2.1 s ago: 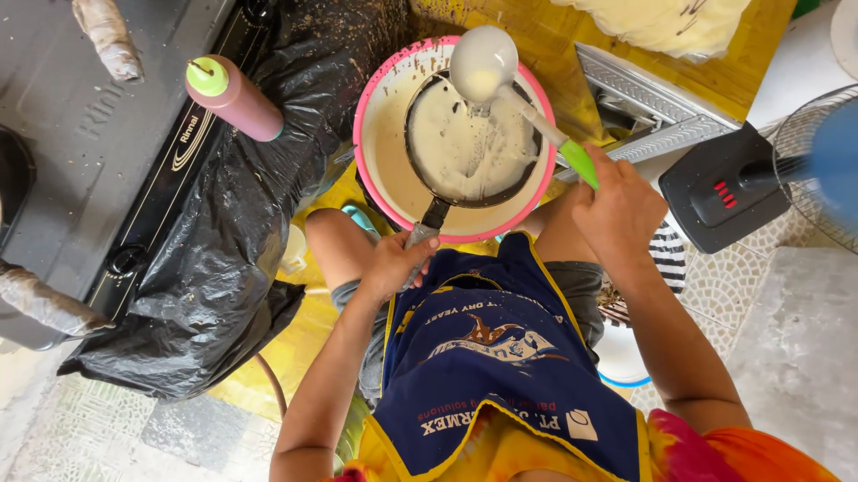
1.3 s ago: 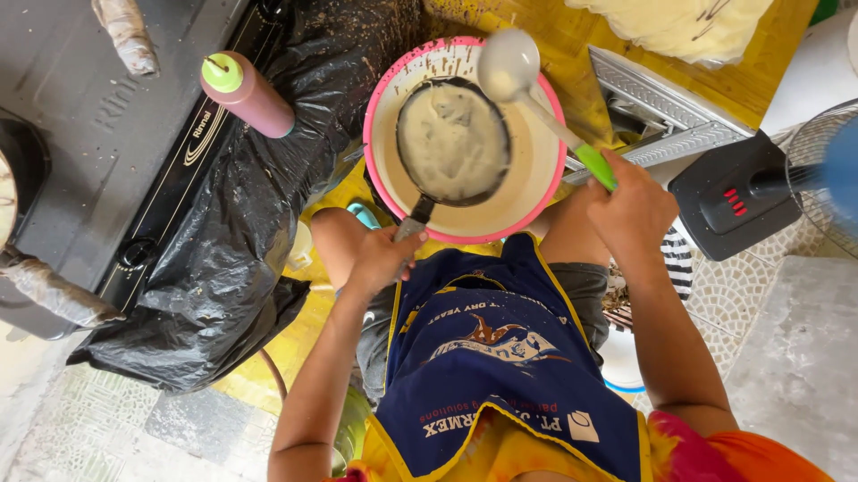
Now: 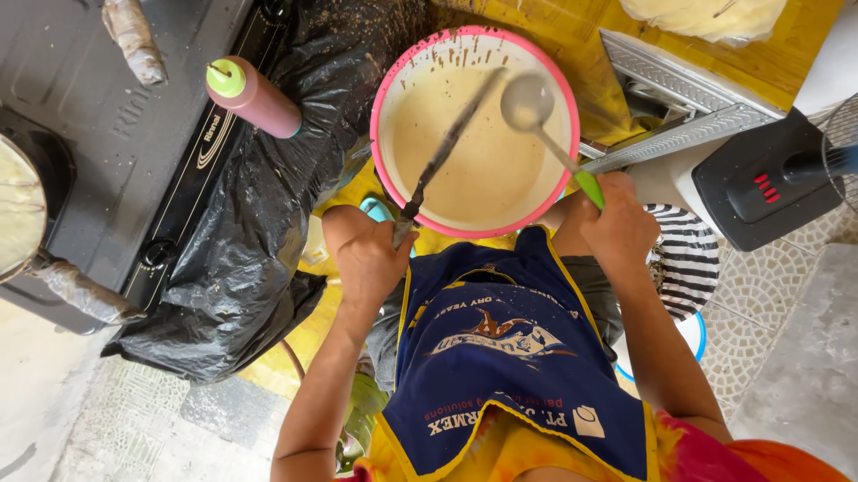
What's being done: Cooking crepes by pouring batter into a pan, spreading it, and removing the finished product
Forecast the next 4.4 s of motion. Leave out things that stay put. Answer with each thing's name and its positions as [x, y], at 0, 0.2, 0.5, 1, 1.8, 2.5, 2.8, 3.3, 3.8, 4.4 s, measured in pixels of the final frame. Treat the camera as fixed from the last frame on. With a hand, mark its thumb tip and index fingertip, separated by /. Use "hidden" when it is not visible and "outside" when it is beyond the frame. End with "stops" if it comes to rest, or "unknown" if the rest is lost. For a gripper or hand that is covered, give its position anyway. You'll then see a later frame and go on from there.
black frying pan with wrapped handle: [459, 130] [487, 150] [480, 148] [489, 127] [390, 99] [10, 190] [14, 214] stops
black frying pan with wrapped handle: [16, 209] [16, 209] [16, 209] [16, 209] outside [390, 38] [689, 45] outside [810, 19] outside
ladle with green handle: [555, 147] [532, 192] [523, 207] [521, 215] [532, 219] [542, 223] stops
thin crepe with brown stripes: [16, 208] [16, 208] [16, 208] [16, 208] outside [370, 48] [701, 40] [707, 6] outside outside
left hand: [412, 233]/[388, 241] [406, 231]/[387, 224] [409, 226]/[389, 229] [412, 226]/[406, 231] [296, 234]/[301, 243] [67, 276]/[98, 276] [145, 350]/[205, 322] [283, 280]/[333, 289] [320, 273]/[349, 284] [515, 203]/[490, 153]
right hand: [582, 201]/[595, 178] [563, 223]/[560, 207] [552, 231]/[540, 217] [504, 226]/[510, 202] [0, 294]/[34, 294] [531, 207]/[472, 177] [694, 215]/[665, 172] [690, 97]/[758, 63] [778, 75]/[830, 25] [677, 69]/[626, 98]

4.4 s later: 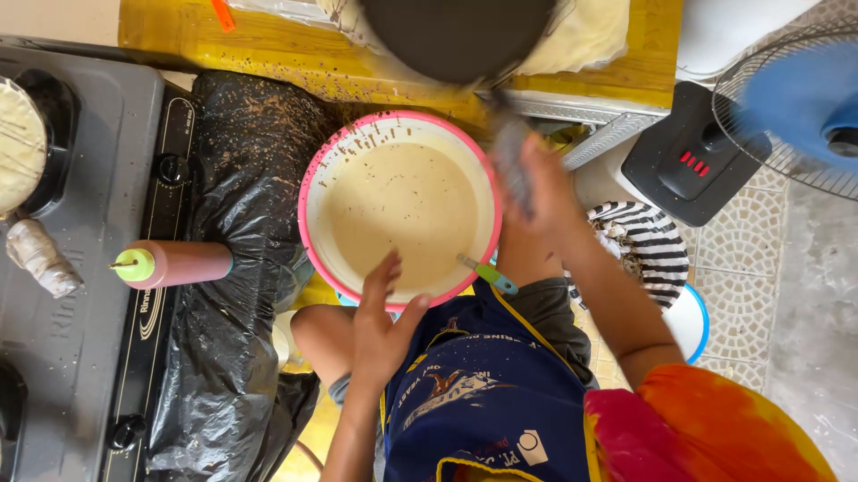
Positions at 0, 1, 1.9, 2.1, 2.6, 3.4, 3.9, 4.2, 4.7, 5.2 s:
black frying pan with wrapped handle: [456, 27] [187, 241] [263, 312] [364, 258] [381, 250] outside [341, 254] [355, 234] [360, 221] [317, 227]
ladle with green handle: [484, 272] [484, 272] [484, 272] [484, 272] [484, 272] [477, 259] [473, 251] [479, 223] [428, 239] [354, 220]
sauce squeeze bottle with green cap: [176, 262] hidden [313, 262] [408, 264] [460, 283] [161, 285] stops
left hand: [424, 299]/[390, 255] [301, 368]/[305, 362] [323, 414]/[332, 435] [382, 365]/[387, 385] [399, 353]/[404, 371] outside [363, 374]/[358, 393] [357, 348]/[348, 365] [347, 316]/[354, 336] [316, 330]/[343, 342]
right hand: [521, 142]/[496, 169] [544, 41]/[539, 29] [283, 300]/[293, 229] [398, 299]/[392, 239] [430, 303]/[446, 246] [187, 313]/[166, 250] [500, 253]/[507, 248] [532, 217]/[530, 217] [523, 249]/[493, 225] [458, 233]/[427, 222]

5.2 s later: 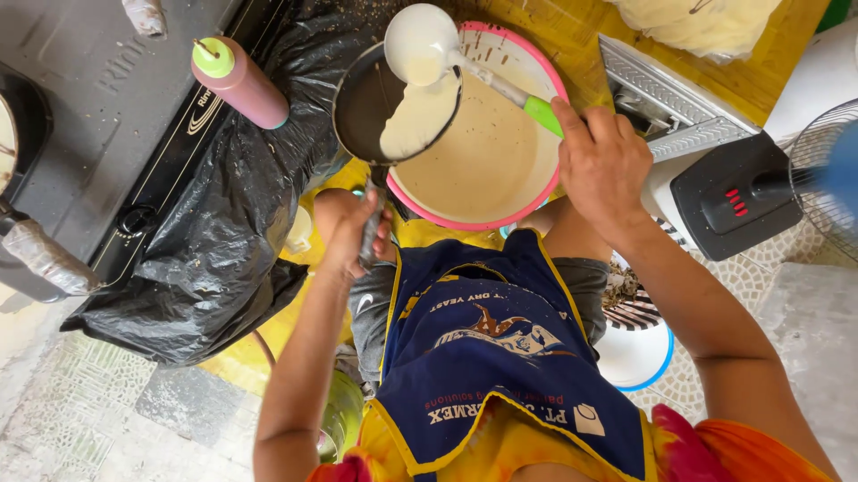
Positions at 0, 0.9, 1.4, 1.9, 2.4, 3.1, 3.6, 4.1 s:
black frying pan with wrapped handle: [397, 103] [476, 146] [491, 131] [495, 145] [473, 136] [487, 105] [432, 133] outside
black frying pan with wrapped handle: [143, 16] [143, 16] [143, 16] [143, 16] [143, 16] [143, 16] outside outside
ladle with green handle: [485, 78] [517, 131] [543, 115] [544, 192] [518, 203] [485, 182] [437, 152] [437, 152]
left hand: [375, 191]/[391, 216] [448, 213]/[439, 236] [450, 226]/[443, 243] [403, 217]/[390, 221] [404, 208]/[395, 217] [423, 212]/[408, 213] [420, 199]/[403, 212] outside
right hand: [578, 131]/[558, 105] [581, 186]/[579, 154] [606, 181]/[612, 151] [574, 213]/[569, 197] [542, 225]/[537, 206] [259, 83]/[258, 84] outside outside

